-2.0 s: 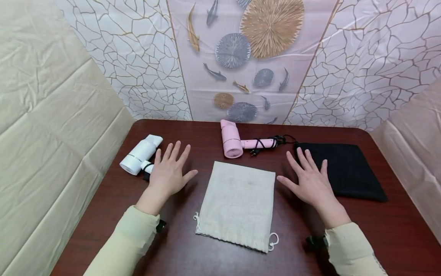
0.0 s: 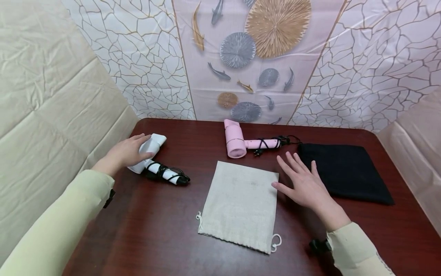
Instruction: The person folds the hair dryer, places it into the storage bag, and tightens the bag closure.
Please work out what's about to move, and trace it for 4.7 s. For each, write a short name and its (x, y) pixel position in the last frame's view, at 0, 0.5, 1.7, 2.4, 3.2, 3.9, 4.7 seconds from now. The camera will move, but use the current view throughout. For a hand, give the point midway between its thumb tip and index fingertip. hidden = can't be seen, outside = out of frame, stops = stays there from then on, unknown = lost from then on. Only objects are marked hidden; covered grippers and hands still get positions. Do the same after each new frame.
white folding hair dryer with black cord: (150, 159) (151, 160) (162, 168) (158, 169) (161, 167) (169, 171) (174, 173)
left hand: (158, 145) (157, 146) (166, 152) (156, 159) (160, 166) (170, 172) (177, 174)

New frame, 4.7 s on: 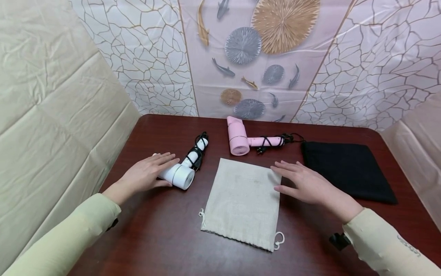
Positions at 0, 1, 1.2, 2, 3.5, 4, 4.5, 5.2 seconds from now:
white folding hair dryer with black cord: (178, 170) (182, 171) (182, 169) (209, 172) (235, 178) (237, 179) (239, 181) (241, 185)
left hand: (180, 171) (184, 174) (186, 173) (211, 174) (237, 182) (240, 183) (241, 185) (244, 190)
right hand: (277, 177) (273, 175) (270, 173) (255, 155) (254, 139) (253, 139) (253, 141) (247, 149)

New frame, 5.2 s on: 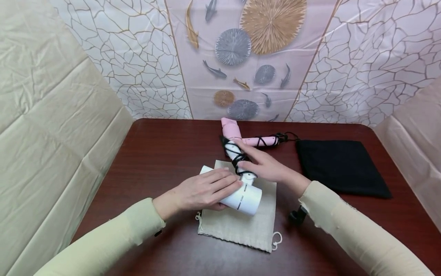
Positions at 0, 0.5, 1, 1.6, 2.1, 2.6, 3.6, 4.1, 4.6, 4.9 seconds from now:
white folding hair dryer with black cord: (235, 186) (235, 184) (235, 183) (234, 185) (221, 175) (199, 172) (181, 172) stops
left hand: (238, 191) (239, 189) (240, 190) (238, 190) (227, 181) (207, 178) (190, 176) stops
right hand: (241, 150) (236, 147) (233, 149) (224, 158) (233, 151) (247, 158) (251, 180) (248, 190) (243, 200) (236, 212)

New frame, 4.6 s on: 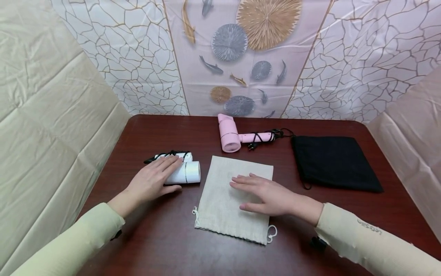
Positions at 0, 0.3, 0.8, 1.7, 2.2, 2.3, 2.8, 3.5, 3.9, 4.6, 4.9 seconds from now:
beige drawstring bag: (235, 199) (235, 199) (235, 199) (237, 191) (240, 192) (240, 192) (239, 194) (251, 189) (271, 181) (253, 195) (253, 195)
right hand: (239, 194) (232, 206) (226, 226) (244, 219) (247, 222) (246, 221) (250, 199) (272, 168) (300, 150) (260, 180) (256, 190)

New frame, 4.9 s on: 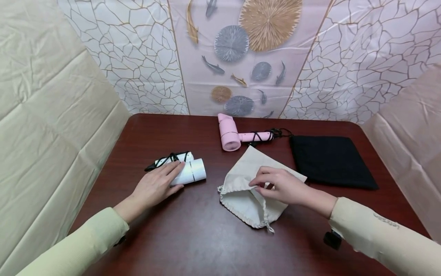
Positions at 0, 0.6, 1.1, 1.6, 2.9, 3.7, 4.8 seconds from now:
white folding hair dryer with black cord: (181, 169) (181, 169) (181, 169) (181, 169) (196, 182) (205, 194) (203, 184)
beige drawstring bag: (258, 188) (258, 189) (257, 188) (255, 185) (248, 185) stops
left hand: (188, 174) (189, 174) (191, 175) (189, 173) (201, 187) (208, 199) (207, 188)
right hand: (257, 187) (244, 190) (245, 184) (248, 166) (236, 159) (234, 164) (231, 170)

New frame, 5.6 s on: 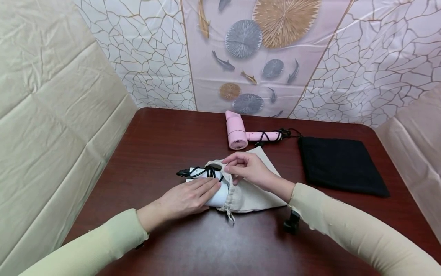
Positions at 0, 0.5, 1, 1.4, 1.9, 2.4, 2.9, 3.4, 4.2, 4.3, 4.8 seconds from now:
white folding hair dryer with black cord: (212, 187) (212, 189) (213, 190) (214, 189) (217, 184) (217, 184) (217, 185) (216, 186) (219, 186) (219, 186) (222, 188)
beige drawstring bag: (249, 186) (249, 185) (250, 185) (251, 185) (253, 183) (253, 183) (253, 183) (254, 183) (255, 181) (256, 180) (258, 183)
left hand: (219, 194) (220, 197) (212, 195) (216, 193) (221, 187) (223, 188) (215, 188) (209, 187) (214, 186) (216, 186) (218, 189)

